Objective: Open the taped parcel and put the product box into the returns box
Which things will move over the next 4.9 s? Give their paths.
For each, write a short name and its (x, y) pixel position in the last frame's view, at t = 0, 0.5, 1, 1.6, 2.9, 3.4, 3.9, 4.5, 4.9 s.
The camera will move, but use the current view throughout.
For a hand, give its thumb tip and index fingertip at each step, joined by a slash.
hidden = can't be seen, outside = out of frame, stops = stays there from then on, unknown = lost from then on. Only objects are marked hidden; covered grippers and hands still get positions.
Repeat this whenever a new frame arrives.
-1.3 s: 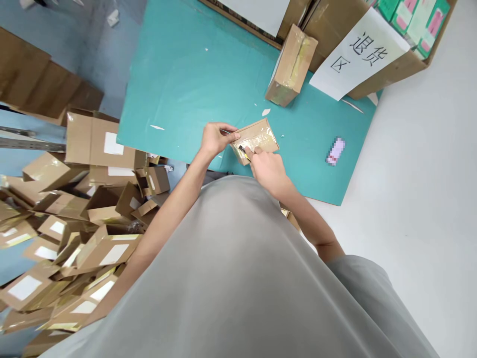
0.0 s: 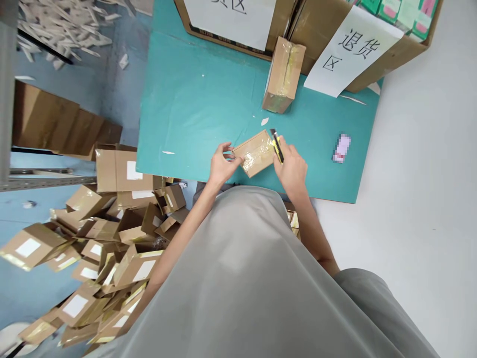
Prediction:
small taped cardboard parcel: (255, 153) (256, 157) (257, 158) (257, 155) (257, 152) (247, 158) (228, 164) (259, 161) (259, 158)
yellow and black utility knife: (277, 147) (284, 154) (284, 156) (280, 165) (280, 167) (270, 163) (261, 160) (284, 159) (251, 162)
left hand: (242, 158)/(234, 144) (240, 164)/(238, 145) (242, 159)/(241, 141) (272, 172)/(277, 156) (270, 169)/(272, 153) (250, 176)/(253, 158) (207, 172)/(206, 165) (240, 165)/(238, 151) (241, 162)/(239, 151)
right hand: (276, 154)/(279, 137) (279, 158)/(285, 147) (280, 161)/(287, 149) (281, 172)/(282, 156) (274, 169)/(276, 159) unknown

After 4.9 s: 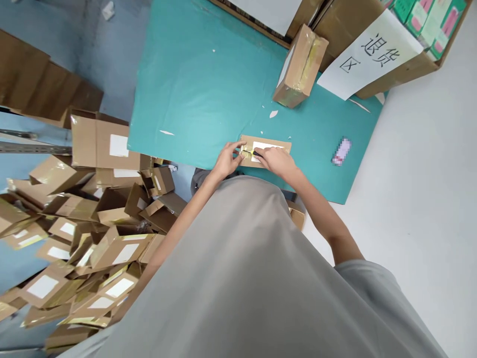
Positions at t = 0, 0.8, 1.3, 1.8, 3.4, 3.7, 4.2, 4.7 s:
small taped cardboard parcel: (265, 152) (264, 152) (264, 154) (252, 151) (238, 138) (238, 138) (237, 144) (238, 142)
yellow and black utility knife: (257, 155) (257, 151) (299, 161) (300, 160) (223, 145) (219, 138) (212, 151) (214, 162)
left hand: (246, 153)/(245, 142) (244, 156)/(245, 143) (243, 155)/(243, 143) (229, 151)/(226, 141) (226, 124)/(224, 120) (225, 124)/(224, 120) stops
right hand: (255, 157)/(255, 154) (258, 152)/(253, 151) (300, 162)/(297, 161) (290, 156)/(293, 162) (211, 146)/(226, 135) (214, 141)/(225, 133) (213, 160)/(217, 152) (213, 169)/(218, 157)

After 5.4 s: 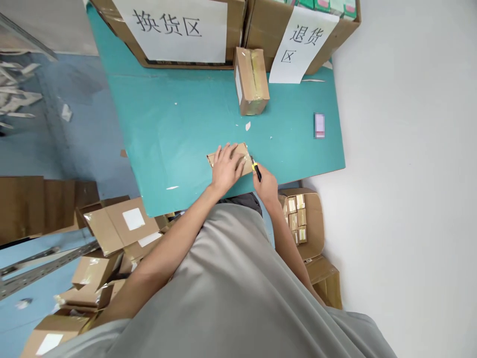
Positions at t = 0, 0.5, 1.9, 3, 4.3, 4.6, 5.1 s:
yellow and black utility knife: (256, 170) (251, 155) (259, 174) (261, 171) (263, 173) (266, 175) (261, 165)
left hand: (244, 161)/(245, 157) (244, 160)/(244, 157) (249, 168)/(252, 167) stops
right hand: (256, 171)/(254, 163) (252, 166)/(252, 156) (259, 180)/(259, 176) (258, 179)/(259, 170) (259, 183)/(259, 176) (258, 181)/(256, 174) (254, 173)/(256, 164)

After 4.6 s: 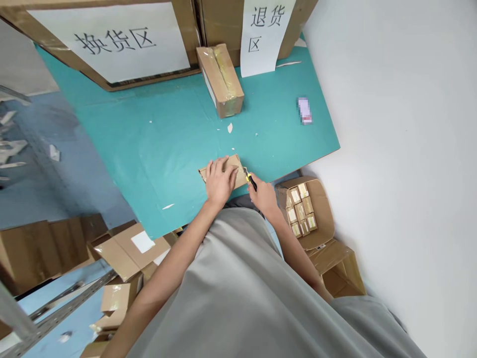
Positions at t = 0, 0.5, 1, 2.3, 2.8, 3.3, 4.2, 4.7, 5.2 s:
small taped cardboard parcel: (224, 174) (220, 172) (224, 174) (226, 174) (234, 164) (211, 177) stops
yellow and black utility knife: (250, 179) (242, 171) (263, 161) (245, 165) (254, 171) stops
left hand: (236, 170)/(238, 169) (235, 168)/(237, 168) (235, 169)/(238, 167) (216, 159)/(222, 155) (216, 163)/(216, 170) (188, 185)/(186, 183) unknown
right hand: (249, 183)/(246, 176) (244, 175)/(244, 166) (261, 162)/(267, 155) (246, 158)/(241, 153) (263, 152)/(260, 158) (236, 163)/(233, 170) (225, 177)/(228, 157) (224, 162)/(223, 156) (224, 163)/(224, 158)

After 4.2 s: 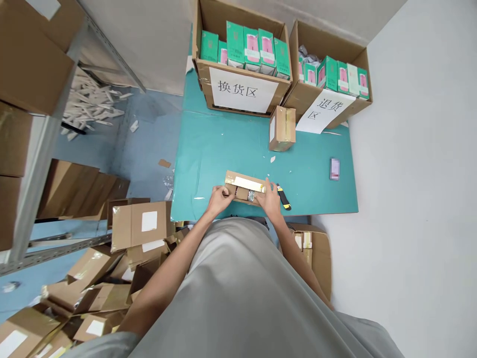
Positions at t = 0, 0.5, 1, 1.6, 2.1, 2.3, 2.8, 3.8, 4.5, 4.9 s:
small taped cardboard parcel: (245, 189) (248, 190) (252, 190) (253, 194) (256, 191) (256, 192) (253, 196) (253, 207) stops
clear plastic wrap with cardboard piece: (251, 196) (251, 196) (251, 196) (251, 196) (251, 196) (251, 196) (251, 196) (250, 198) (252, 161) (249, 167)
right hand: (257, 194)/(265, 180) (262, 182)/(261, 178) (262, 183)/(262, 179) (262, 184)/(263, 183) (257, 190)/(261, 183) (257, 197)/(262, 184) (274, 200)/(275, 193) (256, 200)/(252, 199) (255, 168)/(250, 160) (261, 181)/(257, 175)

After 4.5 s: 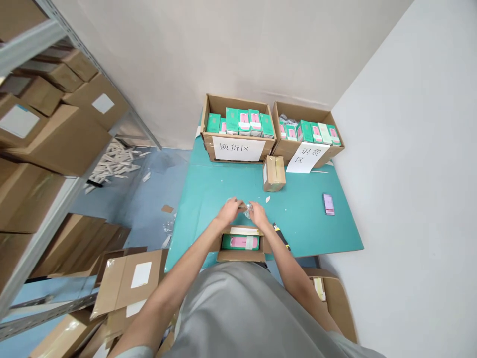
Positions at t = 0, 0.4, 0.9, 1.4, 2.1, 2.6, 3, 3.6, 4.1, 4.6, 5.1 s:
clear plastic wrap with cardboard piece: (244, 208) (239, 215) (219, 231) stops
green and pink product box: (241, 242) (241, 242) (242, 242) (240, 239) (241, 240) (246, 227) (245, 215) (246, 203) (240, 205) (247, 202) (241, 201)
left hand: (240, 208)/(243, 204) (237, 218)/(240, 214) (235, 250)/(243, 230) (234, 253)/(242, 223) (233, 250)/(237, 223) (242, 239)/(235, 212) (233, 235)/(233, 222) (239, 233)/(234, 221) (236, 230)/(232, 220) (240, 226)/(236, 218) (243, 225)/(230, 216)
right hand: (252, 210)/(247, 203) (257, 223)/(253, 217) (251, 247)/(247, 236) (249, 244)/(242, 232) (254, 244)/(248, 236) (253, 242)/(257, 224) (249, 224)/(257, 212) (239, 222)/(255, 203) (241, 219)/(252, 205) (248, 214)/(257, 204) (240, 217)/(253, 204)

